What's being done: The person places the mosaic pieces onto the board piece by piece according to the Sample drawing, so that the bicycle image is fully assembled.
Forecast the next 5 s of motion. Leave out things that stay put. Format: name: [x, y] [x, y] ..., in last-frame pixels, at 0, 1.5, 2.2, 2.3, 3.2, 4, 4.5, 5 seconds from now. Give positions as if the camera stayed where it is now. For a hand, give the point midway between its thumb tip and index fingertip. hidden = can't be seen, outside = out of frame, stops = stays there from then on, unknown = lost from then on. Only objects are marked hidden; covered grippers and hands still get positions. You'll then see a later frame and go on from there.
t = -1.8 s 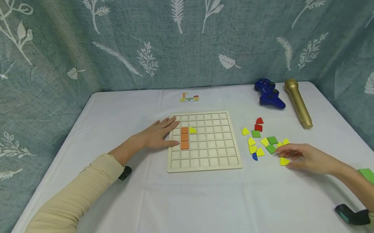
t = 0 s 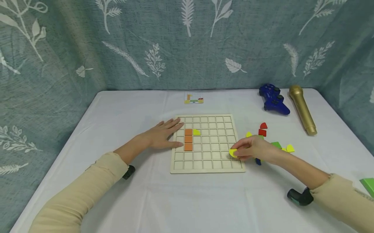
yellow quarter-circle tile: [233, 153] [182, 154] [180, 155] stops
right hand: [224, 151] [174, 153] [173, 148] [173, 147] [169, 147] [172, 147] [199, 130] [226, 123]

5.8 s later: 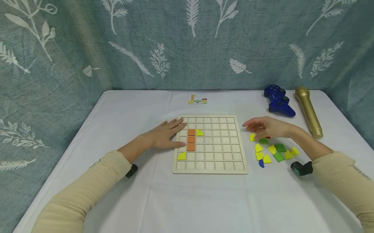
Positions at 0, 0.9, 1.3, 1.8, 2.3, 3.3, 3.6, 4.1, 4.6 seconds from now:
yellow quarter-circle tile: [252, 137] [253, 133] [254, 133] [257, 133] [244, 130] [206, 147] [199, 153] [188, 162] [183, 163]
right hand: [239, 132] [242, 131] [242, 131] [243, 132] [233, 131] [197, 147] [189, 151] [180, 159] [176, 162]

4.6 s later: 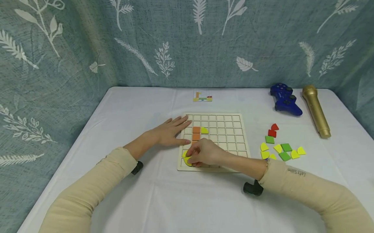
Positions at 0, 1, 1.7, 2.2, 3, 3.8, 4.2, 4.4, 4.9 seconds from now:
right hand: [181, 160] [182, 154] [182, 156] [210, 140] [252, 136] [259, 152] [260, 159] stops

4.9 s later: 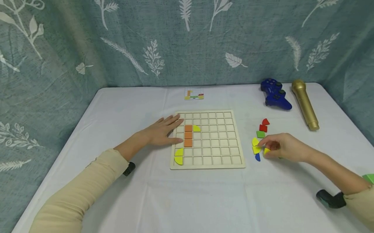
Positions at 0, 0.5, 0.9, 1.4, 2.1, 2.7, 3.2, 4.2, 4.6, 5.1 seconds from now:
yellow quarter-circle tile: [266, 151] [242, 145] [223, 144] [201, 148] [189, 151] stops
right hand: [251, 151] [232, 143] [214, 142] [194, 146] [182, 150] [181, 150] [182, 147] [239, 124] [246, 132] [245, 143]

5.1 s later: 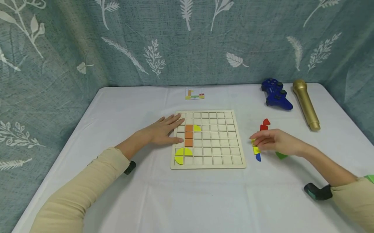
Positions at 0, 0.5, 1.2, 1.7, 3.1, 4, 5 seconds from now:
yellow quarter-circle tile: [257, 150] [256, 150] [254, 152] [244, 147] [191, 160] [189, 160] [188, 160]
right hand: [245, 143] [243, 148] [241, 149] [235, 145] [185, 157] [182, 154] [169, 152]

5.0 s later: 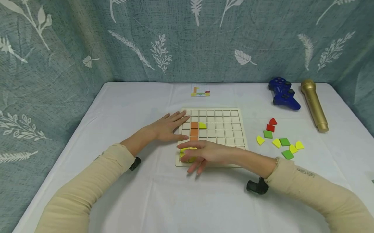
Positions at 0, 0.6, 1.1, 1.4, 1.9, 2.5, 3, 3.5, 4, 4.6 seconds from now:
green square tile: hidden hidden hidden hidden [284, 141] [284, 141] [284, 141] [282, 139] [282, 136] [260, 135]
right hand: [175, 149] [196, 140] [225, 126] [241, 121] [261, 119] [271, 127] [270, 137] [268, 137] [270, 134] [251, 132]

